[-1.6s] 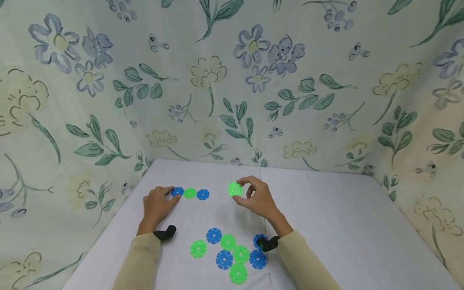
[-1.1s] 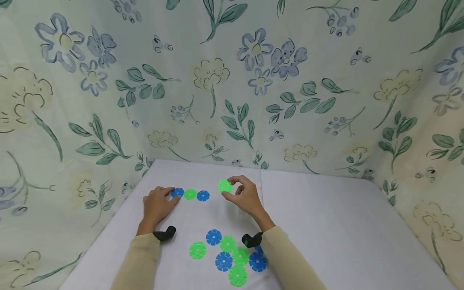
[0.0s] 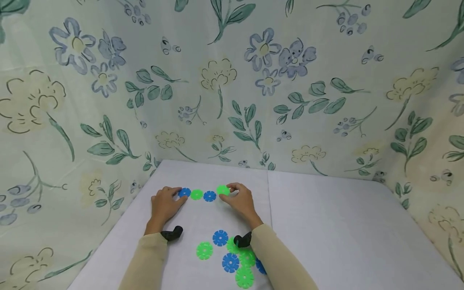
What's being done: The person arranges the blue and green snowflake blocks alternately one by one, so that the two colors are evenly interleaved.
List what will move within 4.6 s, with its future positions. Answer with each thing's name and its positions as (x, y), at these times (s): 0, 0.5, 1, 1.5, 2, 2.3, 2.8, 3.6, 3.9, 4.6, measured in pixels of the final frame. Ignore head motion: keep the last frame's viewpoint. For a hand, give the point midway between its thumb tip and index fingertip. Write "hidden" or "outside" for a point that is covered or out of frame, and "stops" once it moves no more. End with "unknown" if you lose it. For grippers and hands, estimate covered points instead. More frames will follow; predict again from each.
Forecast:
right hand: (226, 192) (226, 196) (226, 198) (226, 198) (225, 198) (225, 198) (226, 198) (232, 187) (241, 186) (263, 205)

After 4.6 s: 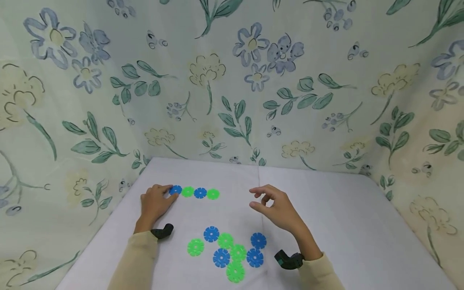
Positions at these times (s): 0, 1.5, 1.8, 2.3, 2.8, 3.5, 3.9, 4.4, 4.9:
right hand: (253, 200) (262, 232) (262, 237) (263, 241) stops

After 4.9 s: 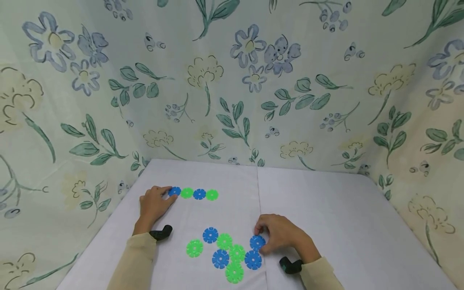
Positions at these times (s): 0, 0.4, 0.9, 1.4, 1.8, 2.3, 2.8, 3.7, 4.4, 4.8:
blue snowflake block: (257, 242) (258, 241) (257, 236) (257, 226) (249, 211) (239, 201) (231, 189) (226, 191) stops
right hand: (262, 245) (263, 242) (262, 238) (261, 229) (254, 214) (243, 204) (235, 191) (230, 194) stops

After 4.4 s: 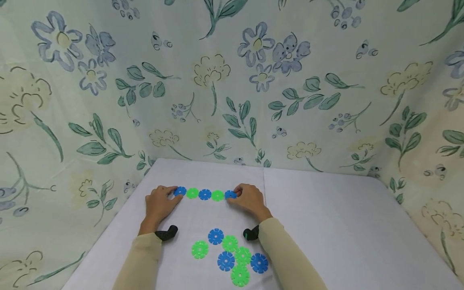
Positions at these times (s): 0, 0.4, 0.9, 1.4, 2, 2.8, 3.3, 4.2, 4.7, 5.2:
right hand: (235, 198) (235, 198) (235, 198) (234, 198) (235, 198) (237, 189) (245, 186) (250, 210) (252, 225) (249, 240)

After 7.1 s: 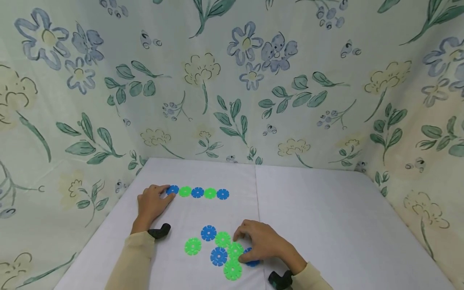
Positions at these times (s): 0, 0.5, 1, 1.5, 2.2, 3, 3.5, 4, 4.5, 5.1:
green snowflake block: (236, 251) (235, 251) (235, 252) (236, 252) (235, 252) (235, 252) (235, 249) (236, 246) (235, 238) (229, 217)
right hand: (240, 252) (239, 253) (238, 254) (239, 254) (238, 254) (239, 252) (240, 250) (240, 247) (238, 240) (233, 219)

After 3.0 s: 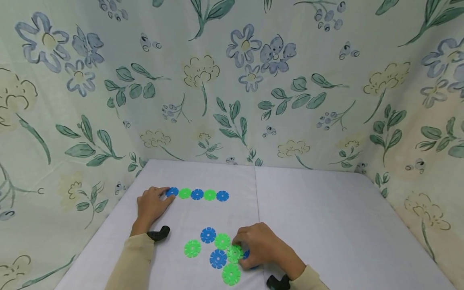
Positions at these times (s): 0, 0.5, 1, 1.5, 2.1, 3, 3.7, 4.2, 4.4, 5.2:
green snowflake block: (234, 254) (235, 251) (235, 248) (235, 241) (228, 219) (232, 188) (237, 185) (238, 184) (238, 186) (236, 193)
right hand: (238, 255) (239, 252) (239, 249) (237, 242) (233, 221) (238, 190) (243, 186) (244, 185) (244, 188) (241, 195)

